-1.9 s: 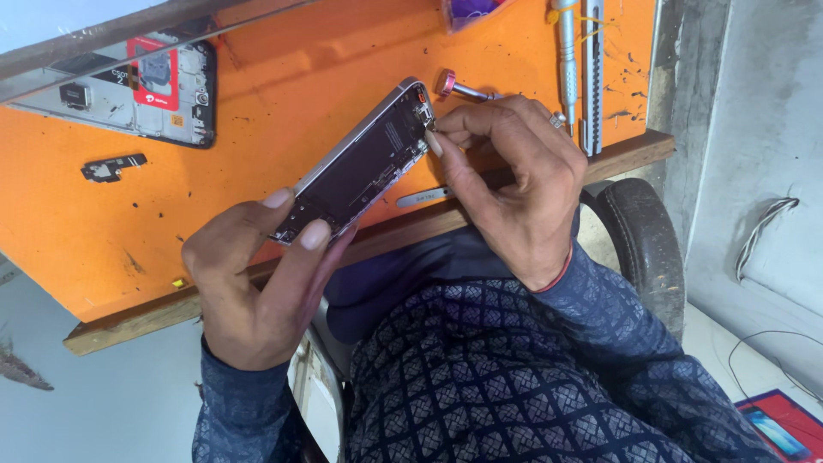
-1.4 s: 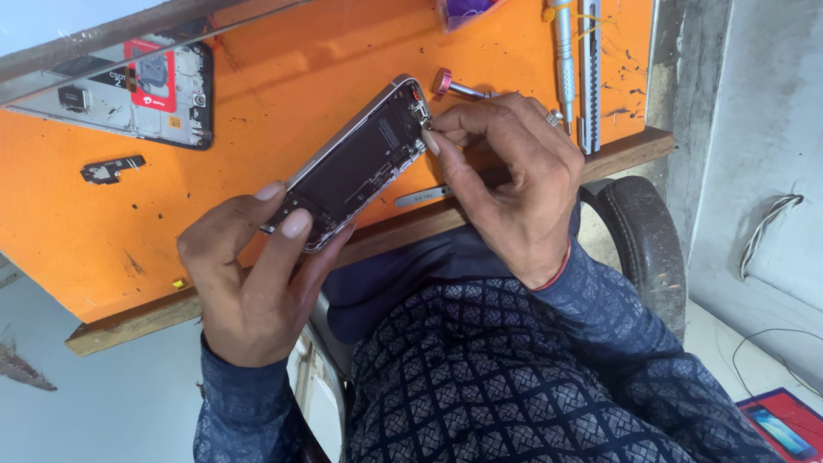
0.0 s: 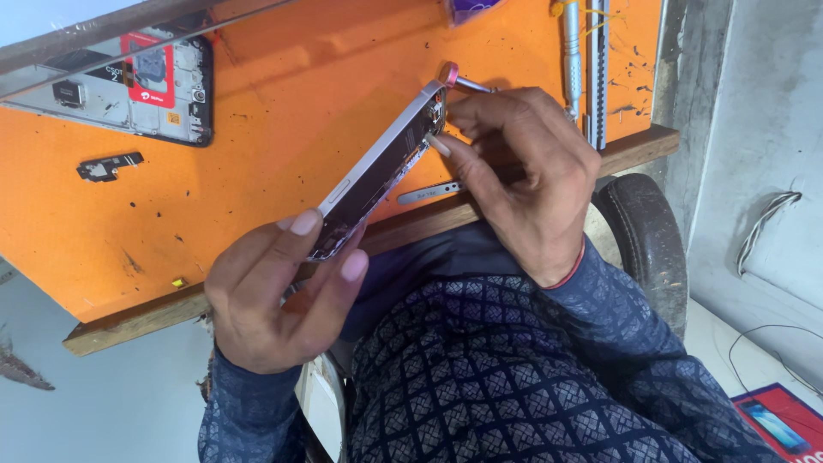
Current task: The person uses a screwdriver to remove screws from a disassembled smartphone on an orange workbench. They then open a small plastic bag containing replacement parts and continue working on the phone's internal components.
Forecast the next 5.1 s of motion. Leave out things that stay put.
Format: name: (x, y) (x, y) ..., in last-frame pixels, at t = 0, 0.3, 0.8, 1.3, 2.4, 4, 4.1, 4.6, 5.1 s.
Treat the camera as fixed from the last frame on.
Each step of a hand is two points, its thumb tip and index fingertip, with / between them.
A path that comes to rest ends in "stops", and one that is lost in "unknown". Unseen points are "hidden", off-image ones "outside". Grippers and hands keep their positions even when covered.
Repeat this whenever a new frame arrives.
opened silver smartphone with black battery: (373, 174) (368, 174) (383, 190) (343, 177) (352, 182) (346, 193) (356, 199) (374, 204) (366, 183)
left hand: (341, 247)/(363, 258) (344, 256)/(291, 235) (427, 215)/(345, 118) (410, 208)/(336, 126) (410, 212)/(348, 137) (373, 231)/(279, 152) (382, 240)/(277, 140) (384, 219)/(345, 154) (379, 224)/(322, 141)
right hand: (449, 147)/(465, 118) (441, 132)/(451, 113) (439, 137)/(446, 121) (437, 144)/(444, 128) (445, 137)/(446, 126) (67, 61)/(111, 25) (98, 161)/(96, 143) (49, 168)/outside (137, 124)/(140, 107)

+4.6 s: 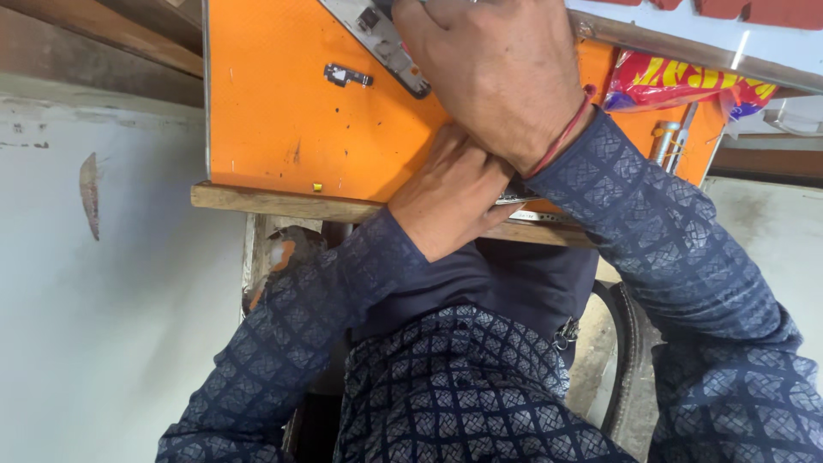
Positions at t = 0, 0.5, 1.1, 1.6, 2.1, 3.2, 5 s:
opened silver smartphone with black battery: (512, 195) (530, 172) (549, 153) (555, 150) (550, 150) (557, 154) (573, 133)
left hand: (508, 212)/(516, 150) (509, 211)/(529, 127) (518, 199)/(563, 110) (521, 191)/(568, 106) (519, 200)/(552, 109) (534, 200)/(561, 126) (546, 180)/(575, 80)
right hand: (428, 42)/(421, 15) (501, 45)/(510, 38) (633, 452)/(596, 444) (649, 420)/(632, 409) (639, 214)/(644, 208) (663, 182)/(669, 182) unknown

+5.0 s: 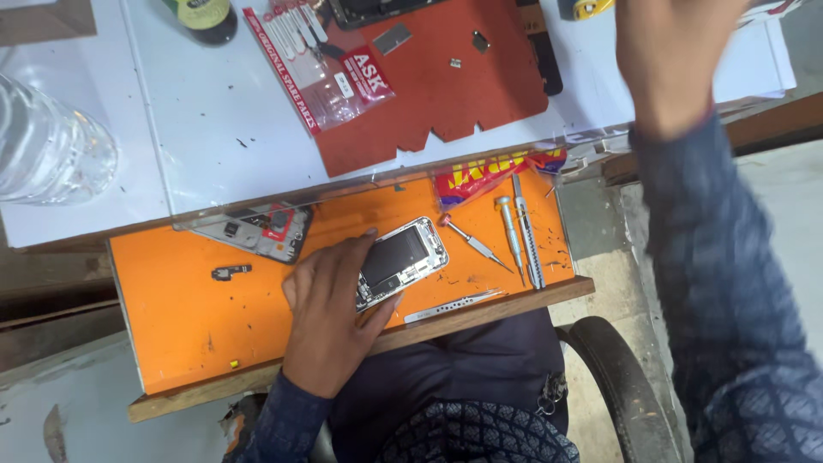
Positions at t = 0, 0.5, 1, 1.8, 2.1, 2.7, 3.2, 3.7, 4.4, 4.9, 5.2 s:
pale blue precision screwdriver: hidden hidden hidden (469, 220) (464, 222) (446, 231) (449, 230) (452, 230) (448, 228) (464, 223) (481, 233)

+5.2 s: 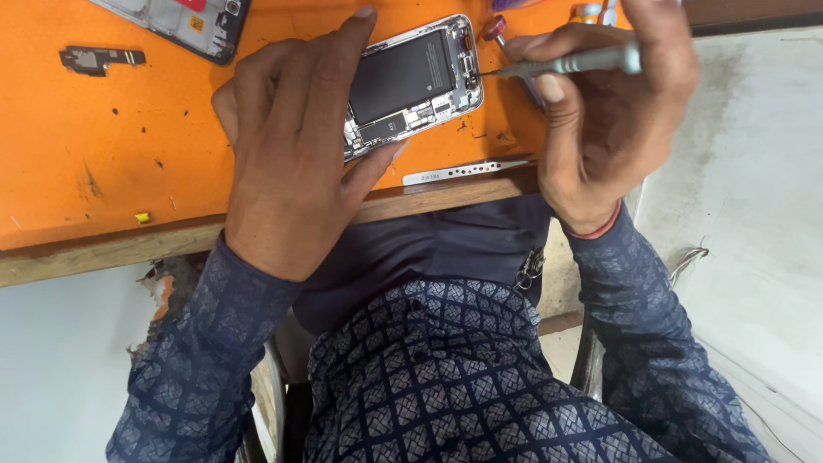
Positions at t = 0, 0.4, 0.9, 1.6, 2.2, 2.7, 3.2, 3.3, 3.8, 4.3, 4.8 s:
opened silver smartphone with black battery: (387, 89) (389, 89) (384, 90) (379, 92) (365, 96) (361, 99) (363, 102) (364, 97) (369, 96) (383, 92) (382, 90)
pale blue precision screwdriver: (566, 64) (560, 63) (553, 66) (518, 84) (510, 83) (495, 78) (503, 92) (505, 78) (518, 74) (523, 34) (526, 31)
silver screwdriver with pink cap: (530, 85) (530, 85) (530, 85) (530, 85) (530, 85) (530, 85) (530, 85) (530, 85) (530, 85) (530, 85) (502, 76)
left hand: (402, 149)/(359, 32) (397, 154)/(355, 40) (392, 154)/(352, 36) (391, 156)/(349, 39) (386, 156)/(332, 42) (383, 157)/(326, 43) (384, 155)/(327, 43) (383, 156)/(329, 44) (389, 155)/(340, 41) (397, 152)/(350, 33) (399, 149)/(351, 29)
right hand: (555, 82)/(638, 22) (550, 77)/(616, 18) (542, 76)/(605, 24) (494, 79)/(562, 30) (503, 73)/(542, 48) (503, 77)/(540, 27) (522, 78)/(541, 49) (520, 84)/(543, 36) (523, 74)/(571, 22) (547, 61)/(553, 56) (505, 99)/(528, 47)

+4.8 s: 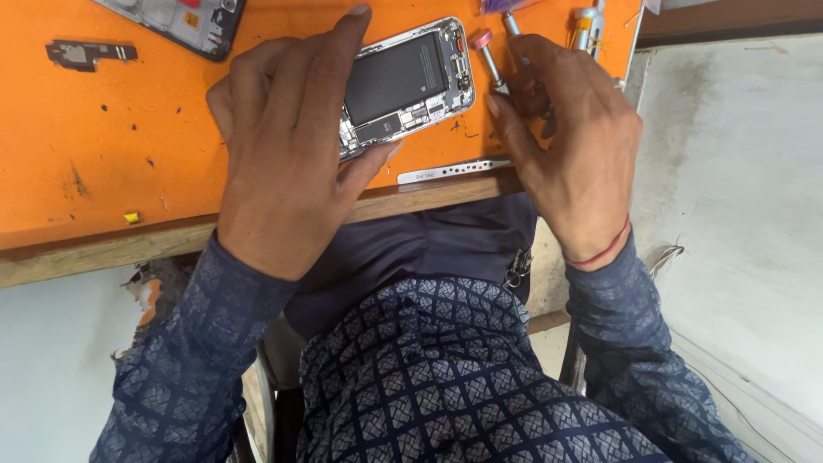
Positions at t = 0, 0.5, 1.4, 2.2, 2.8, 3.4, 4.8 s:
opened silver smartphone with black battery: (381, 93) (390, 88) (405, 85) (401, 85) (401, 82) (405, 85) (405, 88)
silver screwdriver with pink cap: (498, 80) (586, 86) (577, 91) (575, 94) (579, 91) (575, 81) (570, 71)
left hand: (396, 151)/(351, 33) (393, 153)/(369, 37) (386, 149)/(402, 53) (389, 152)/(385, 47) (385, 152)/(382, 46) (387, 152)/(390, 53) (387, 155)/(383, 56)
right hand: (500, 103)/(522, 53) (569, 98)/(612, 85) (570, 104)/(660, 74) (571, 111)/(666, 78) (571, 108)/(670, 77) (562, 99)/(644, 64) (560, 76)/(628, 42)

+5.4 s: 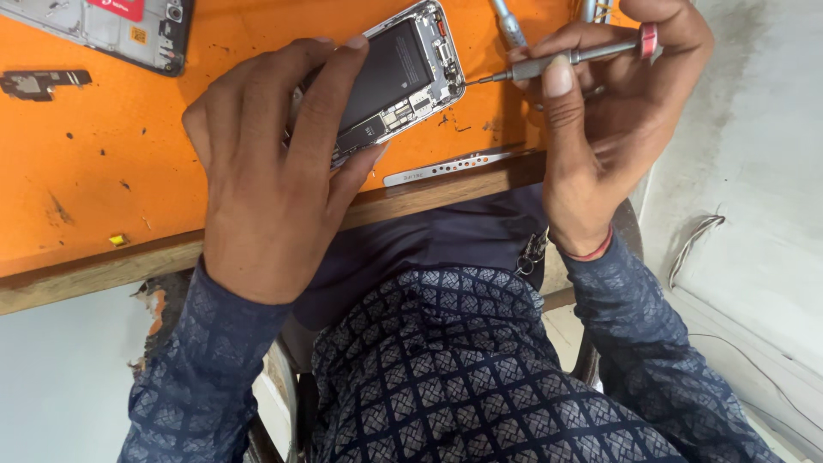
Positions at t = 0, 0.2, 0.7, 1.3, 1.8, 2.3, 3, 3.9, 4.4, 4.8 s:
opened silver smartphone with black battery: (377, 87) (392, 83) (386, 69) (398, 66) (399, 65) (397, 69) (397, 70) (387, 89) (402, 74) (386, 42)
silver screwdriver with pink cap: (566, 59) (557, 62) (545, 85) (548, 91) (543, 90) (523, 91) (544, 92) (553, 90) stops
left hand: (370, 155)/(347, 57) (396, 155)/(385, 52) (436, 116)/(454, 59) (433, 112)/(462, 71) (429, 111)/(459, 70) (427, 108)/(463, 66) (404, 131)/(396, 20) (368, 119)/(430, 52) (412, 128)/(405, 38) (431, 114)/(455, 75)
right hand: (551, 55)/(627, 19) (544, 61)/(615, 34) (535, 90)/(570, 77) (532, 93)/(530, 83) (530, 92)/(527, 86) (530, 87)/(525, 87) (539, 93)/(534, 91) (535, 93)/(540, 86) (548, 89)/(556, 81) (554, 87)/(558, 81)

